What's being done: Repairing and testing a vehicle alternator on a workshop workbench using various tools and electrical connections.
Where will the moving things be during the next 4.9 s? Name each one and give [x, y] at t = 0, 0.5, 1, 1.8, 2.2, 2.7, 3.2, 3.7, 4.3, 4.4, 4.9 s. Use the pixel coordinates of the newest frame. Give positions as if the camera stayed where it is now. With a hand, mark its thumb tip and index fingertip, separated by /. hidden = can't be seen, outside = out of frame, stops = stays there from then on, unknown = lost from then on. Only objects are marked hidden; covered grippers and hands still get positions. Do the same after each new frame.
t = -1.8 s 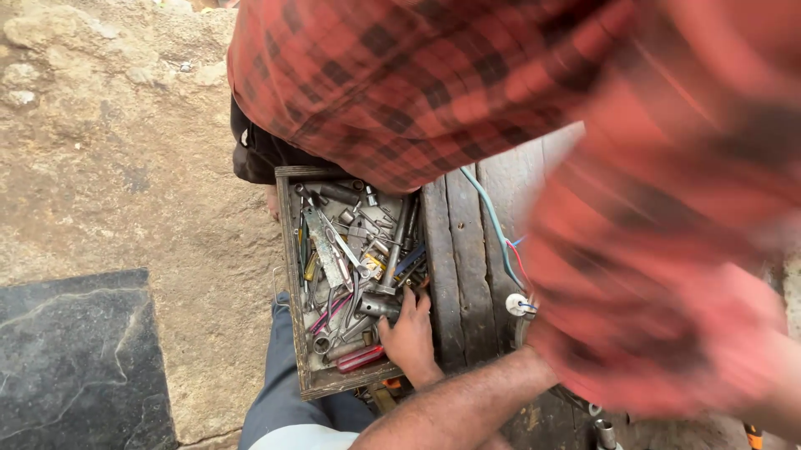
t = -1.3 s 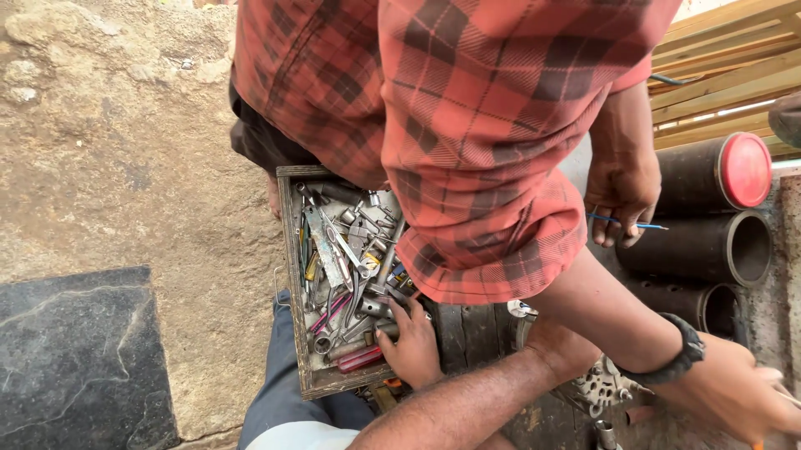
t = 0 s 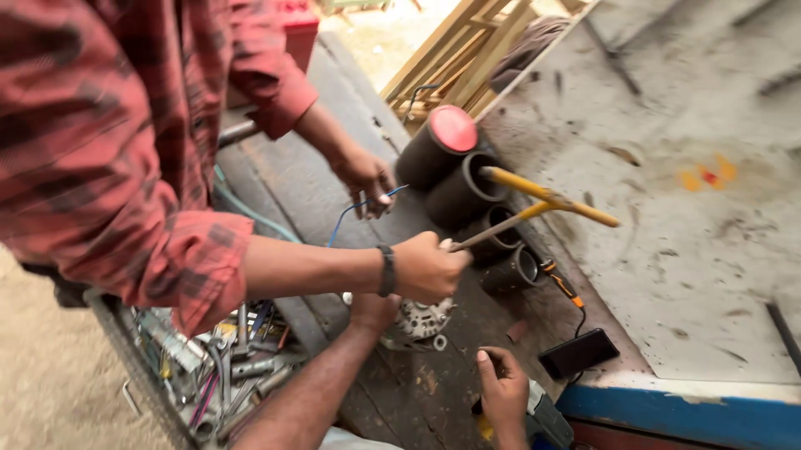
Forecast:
yellow T-handle socket wrench: [523, 215] [495, 222] [524, 233] [508, 234] [511, 225] [516, 221] [506, 231] [508, 232] [500, 246] [498, 249] [486, 235]
left hand: [420, 287]/[418, 276] [401, 271]/[433, 250] [383, 266]/[410, 258] [407, 283]/[400, 272] [406, 284]/[399, 271] [403, 283]/[394, 272] [405, 290]/[398, 270] [404, 290]/[385, 278] [403, 292]/[393, 274] stops
right hand: [482, 356]/[481, 356] [556, 328]/[560, 319] [530, 225]/[529, 179] [540, 223]/[547, 214] [532, 238]/[500, 179] [537, 213]/[527, 194] [572, 245]/[522, 214] [556, 240]/[539, 210] [537, 253]/[517, 220] [560, 262]/[521, 231] [549, 241]/[512, 212]

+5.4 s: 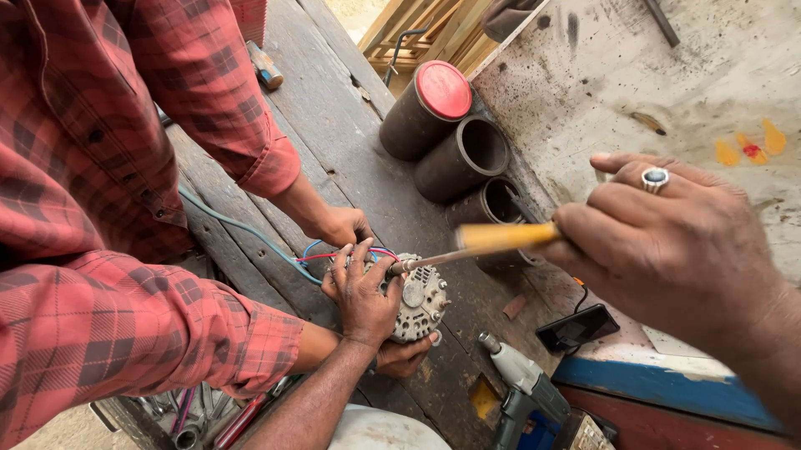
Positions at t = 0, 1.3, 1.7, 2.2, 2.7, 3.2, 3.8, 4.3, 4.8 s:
yellow T-handle socket wrench: [491, 247] [433, 243] [415, 237] stops
white test lamp holder with blue wire: [336, 293] [336, 293] [336, 293] [354, 259] [360, 309] [406, 356] [359, 358] [354, 355] [349, 328]
left hand: [402, 279]/[395, 264] [404, 272]/[391, 253] [405, 272]/[388, 251] [341, 292]/[339, 260] [344, 335]/[339, 326] [400, 419]/[397, 402] [365, 354]/[369, 344] [377, 351]/[375, 352] [373, 323]/[379, 308]
right hand: [550, 254]/[583, 238] [461, 250]/[453, 253] [457, 252]/[451, 244] [468, 289]/[458, 278] [437, 365]/[427, 354] [424, 423]/[405, 388] [423, 418]/[410, 395] [435, 318]/[429, 303] [403, 283]/[399, 269]

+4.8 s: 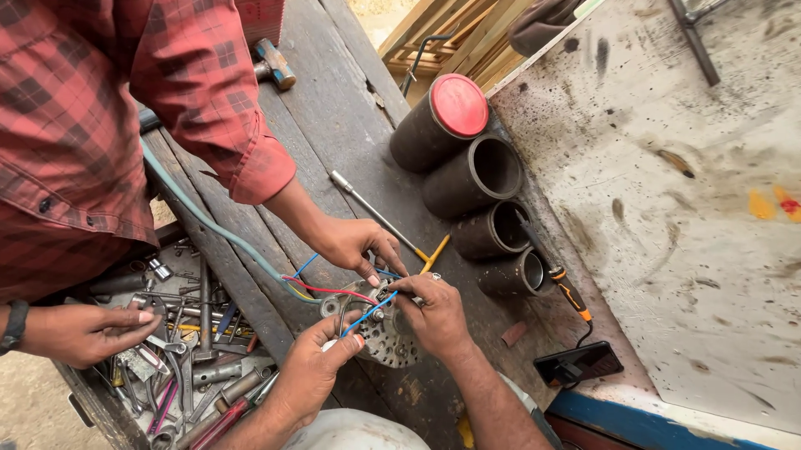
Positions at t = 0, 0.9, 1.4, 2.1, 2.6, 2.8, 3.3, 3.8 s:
silver vehicle alternator: [388, 325] [388, 325] [388, 325] [388, 325] [388, 325] [409, 314] [407, 318] [411, 322]
white test lamp holder with blue wire: [330, 346] [332, 345] [337, 340] [336, 345] [349, 368] [359, 378] [333, 379] [309, 352]
left hand: [359, 339]/[368, 323] [363, 341]/[369, 321] [366, 335]/[365, 335] [361, 345]/[360, 323] [371, 368]/[362, 362] [380, 380]/[369, 375] [356, 376]/[343, 377] [326, 349]/[314, 340]
right hand: [395, 300]/[392, 285] [392, 304]/[391, 290] [389, 303]/[390, 289] [487, 343]/[491, 336] [470, 316]/[478, 307] [452, 308]/[459, 301] [449, 292]/[453, 287] [447, 305]/[447, 298]

